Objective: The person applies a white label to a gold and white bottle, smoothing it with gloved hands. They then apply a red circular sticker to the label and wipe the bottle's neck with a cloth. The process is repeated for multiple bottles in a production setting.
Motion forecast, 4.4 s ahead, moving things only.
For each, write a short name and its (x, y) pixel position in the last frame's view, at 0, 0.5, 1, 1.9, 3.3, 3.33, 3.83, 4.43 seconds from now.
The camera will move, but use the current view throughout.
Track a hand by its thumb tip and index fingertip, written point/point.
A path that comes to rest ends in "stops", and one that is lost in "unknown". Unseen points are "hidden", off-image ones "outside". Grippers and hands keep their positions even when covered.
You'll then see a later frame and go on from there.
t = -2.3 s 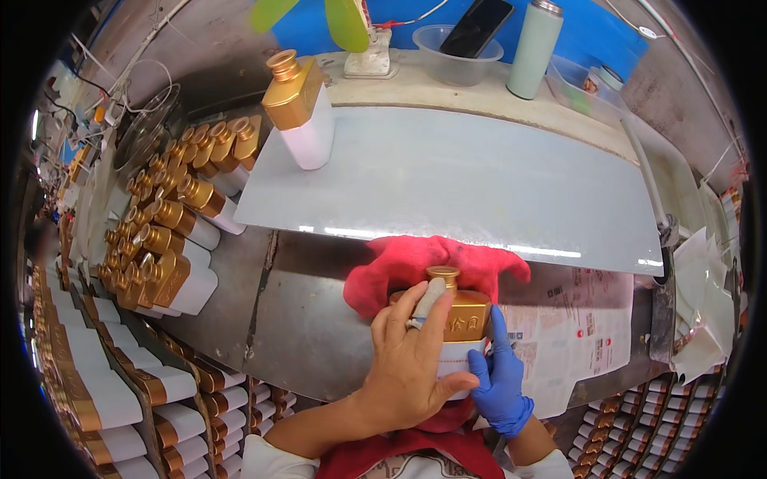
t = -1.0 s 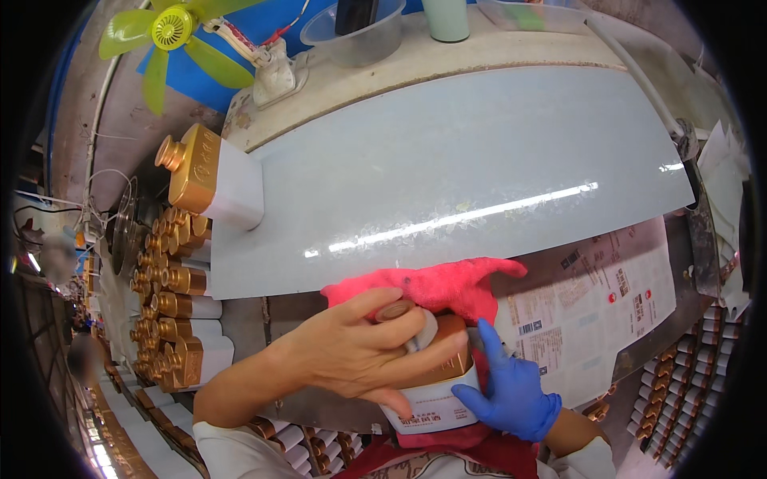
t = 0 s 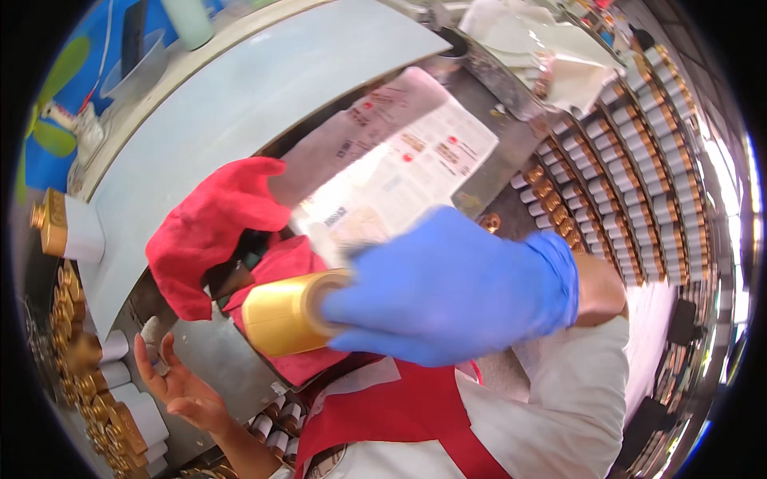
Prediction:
gold and white bottle: (294, 314) (529, 304) (511, 311) stops
gold and white bottle: (69, 228) (69, 228) (69, 228) (75, 243) (250, 293) (249, 293) (239, 288) (240, 290)
red plastic scraper: hidden (547, 337) (540, 313) (515, 239) (354, 152) (353, 153) (354, 165) (410, 311)
printed barcode label: hidden hidden hidden hidden (338, 161) (337, 161) (327, 152) (313, 277)
left hand: (168, 411)/(139, 334) (199, 329)/(180, 257) (197, 320)/(188, 286) (71, 249)/(65, 260) (243, 310)/(217, 287) (242, 309)/(215, 287) (227, 299)/(193, 272) (212, 310)/(191, 278)
right hand: (355, 332)/(363, 307) (551, 301)/(552, 303) (527, 307)/(520, 311) (487, 196)/(477, 195) (310, 163)/(300, 143) (308, 161)/(299, 140) (310, 144)/(308, 132) (341, 277)/(338, 265)

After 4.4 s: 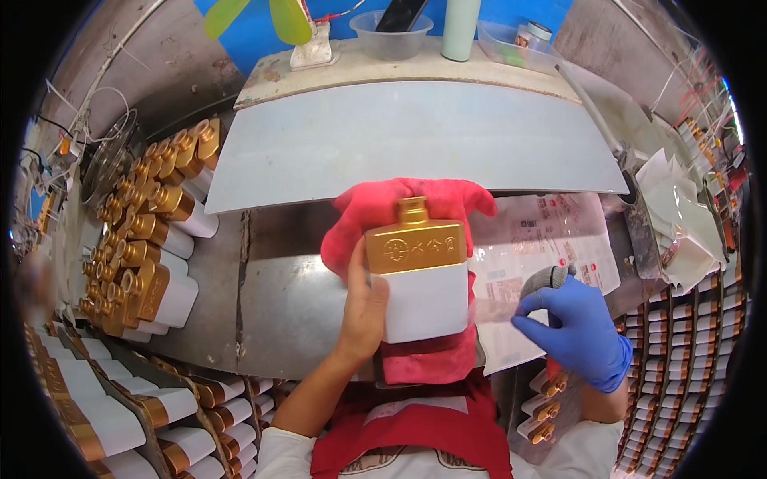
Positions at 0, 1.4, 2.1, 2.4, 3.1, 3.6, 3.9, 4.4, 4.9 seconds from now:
red plastic scraper: (552, 365) hidden hidden hidden hidden hidden hidden (464, 340) (468, 343)
printed barcode label: (499, 307) (422, 302) (416, 301) (415, 304) (425, 301) stops
left hand: (385, 277)/(364, 237) (411, 301)/(365, 246) (402, 305)/(358, 248) (397, 306)/(356, 250) (404, 304)/(362, 251) (402, 301)/(361, 251) (396, 283)/(359, 237) (392, 281)/(362, 237) (398, 291)/(361, 242)
right hand: (519, 318)/(524, 309) (438, 313)/(460, 266) (434, 314)/(455, 270) (432, 316)/(456, 269) (439, 312)/(457, 267) (440, 309)/(458, 265) (444, 289)/(462, 254) (441, 285)/(458, 255) (447, 292)/(459, 259)

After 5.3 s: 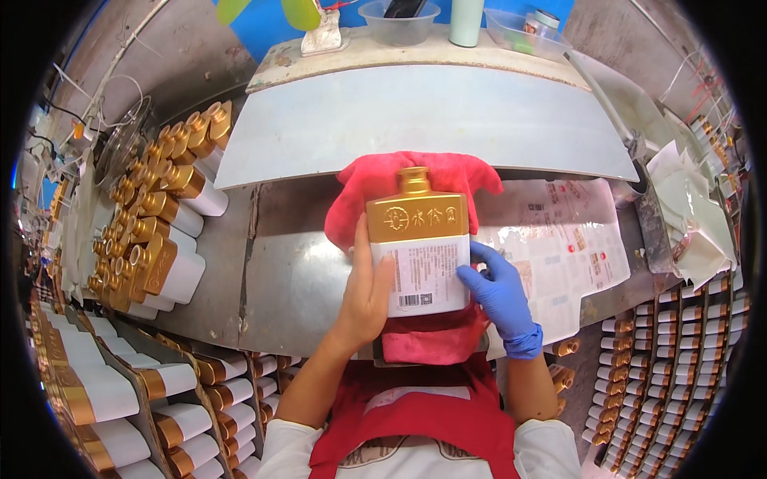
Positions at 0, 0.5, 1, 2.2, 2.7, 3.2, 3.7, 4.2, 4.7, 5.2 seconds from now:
red plastic scraper: (500, 305) (532, 281) (482, 271) (420, 318) (422, 296) (430, 332) (469, 287) (405, 213) (510, 311) (559, 311)
left hand: (389, 260)/(365, 214) (387, 257)/(362, 213) (388, 257)/(364, 211) (380, 255)/(380, 225) (381, 264)/(380, 232) (379, 274)/(368, 234) (407, 317)/(371, 259) (412, 309)/(358, 255) (428, 318)/(432, 281) (394, 311)/(402, 271)
right hand: (459, 269)/(466, 244) (540, 273)/(539, 247) (488, 267)/(502, 237) (421, 352)/(407, 342) (430, 334)/(410, 328) (443, 356)/(422, 352) (475, 316)/(467, 307) (424, 245)/(411, 229) (501, 272)/(496, 267) (556, 276)/(547, 259)

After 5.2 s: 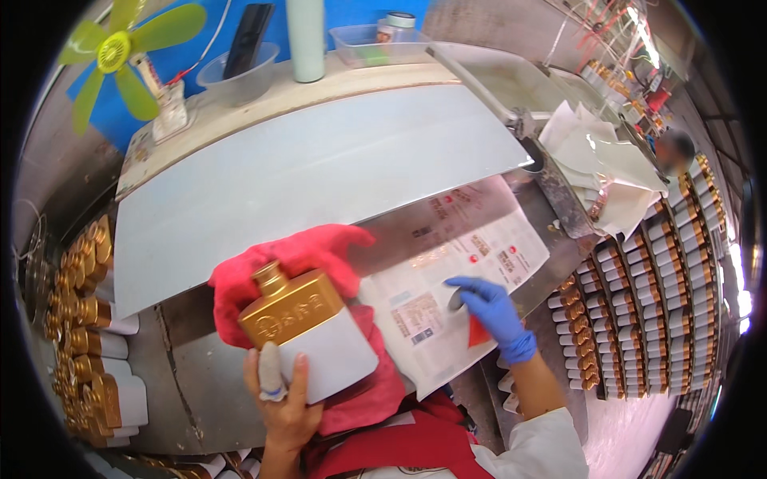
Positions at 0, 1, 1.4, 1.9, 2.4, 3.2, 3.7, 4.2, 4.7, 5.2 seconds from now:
gold and white bottle: (309, 334) (291, 342) (290, 343) (294, 342) (297, 339) (289, 346) (294, 342) (288, 344) (304, 337) (307, 335)
red plastic scraper: (478, 329) (541, 289) (536, 289) (538, 286) (541, 285) (554, 275) (550, 282) (553, 282) (554, 281) (521, 294)
small clear decal strip: hidden hidden hidden hidden (537, 252) (532, 240) (534, 248) (536, 248) (549, 249) (466, 263)
left hand: (312, 386)/(300, 357) (290, 393)/(266, 364) (288, 393)/(264, 366) (303, 392)/(271, 367) (304, 391)/(276, 364) (294, 394)/(266, 367) (297, 390)/(271, 365) (293, 395)/(266, 367) (309, 391)/(289, 365) (321, 395)/(272, 355)
right hand: (463, 297)/(449, 283) (527, 264)/(554, 237) (521, 264)/(546, 237) (525, 261)/(549, 237) (529, 261)/(542, 246) (532, 251)/(542, 245) (536, 254)/(541, 253) (543, 250)/(544, 252) (555, 246)/(554, 247) (493, 248)/(499, 248)

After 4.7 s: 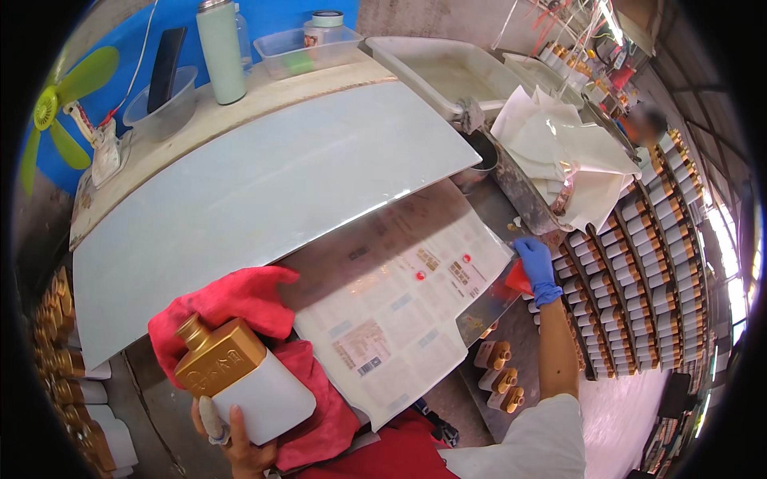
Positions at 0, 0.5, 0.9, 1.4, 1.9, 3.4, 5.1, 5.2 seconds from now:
gold and white bottle: (244, 380) (239, 383) (234, 392) (230, 389) (232, 388) (234, 387) (228, 389) (228, 389)
red plastic scraper: (518, 279) (469, 314) (273, 374) (281, 368) (284, 367) (288, 352) (286, 362) (286, 362)
small clear decal strip: (509, 245) (404, 284) (205, 337) (210, 336) (208, 338) (208, 339) (201, 343) (201, 343)
left hand: (264, 427)/(235, 408) (267, 436)/(213, 403) (185, 359)/(167, 328) (205, 345)/(190, 315) (206, 344)/(192, 315) (204, 348)/(193, 317) (197, 358)/(191, 351) (197, 358)/(191, 351)
right hand: (516, 242)/(515, 243) (432, 266)/(439, 264) (207, 332)/(218, 325) (216, 335)/(227, 329) (212, 334)/(226, 330) (218, 332)/(228, 323) (213, 334)/(225, 328) (214, 334)/(225, 328)

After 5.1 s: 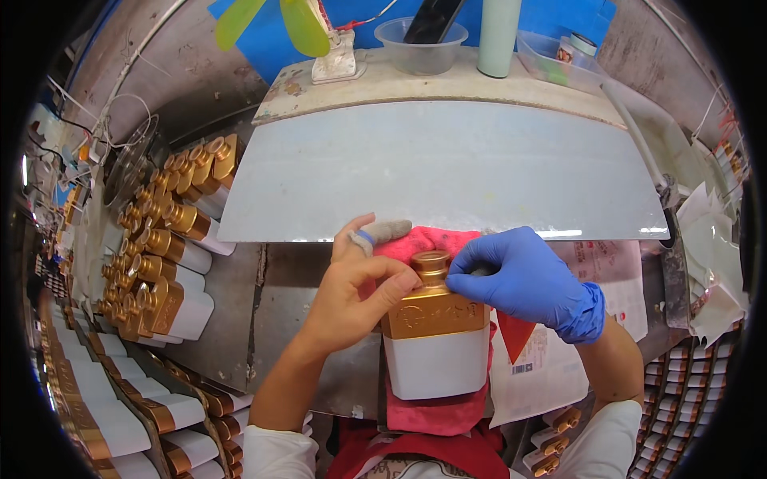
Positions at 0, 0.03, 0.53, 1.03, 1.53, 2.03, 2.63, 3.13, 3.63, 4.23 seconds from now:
red plastic scraper: (515, 334) (515, 334) (511, 334) (510, 333) (510, 332) (515, 328) (510, 300) (534, 308) hidden hidden
left hand: (422, 294)/(414, 283) (422, 293)/(414, 283) (415, 287)/(411, 282) (412, 286)/(409, 279) (410, 288)/(410, 277) (406, 286)/(405, 274) (417, 290)/(424, 258) (408, 284)/(418, 262) (420, 282)/(426, 262) (404, 313)/(392, 256)
right hand: (459, 279)/(459, 278) (459, 279)/(459, 278) (457, 276)/(457, 273) (456, 274)/(457, 275) (456, 274)/(458, 275) (458, 274)/(463, 271) (446, 278)/(469, 231) (499, 245)/(490, 219) (474, 340)/(460, 270) (486, 329)/(462, 284)

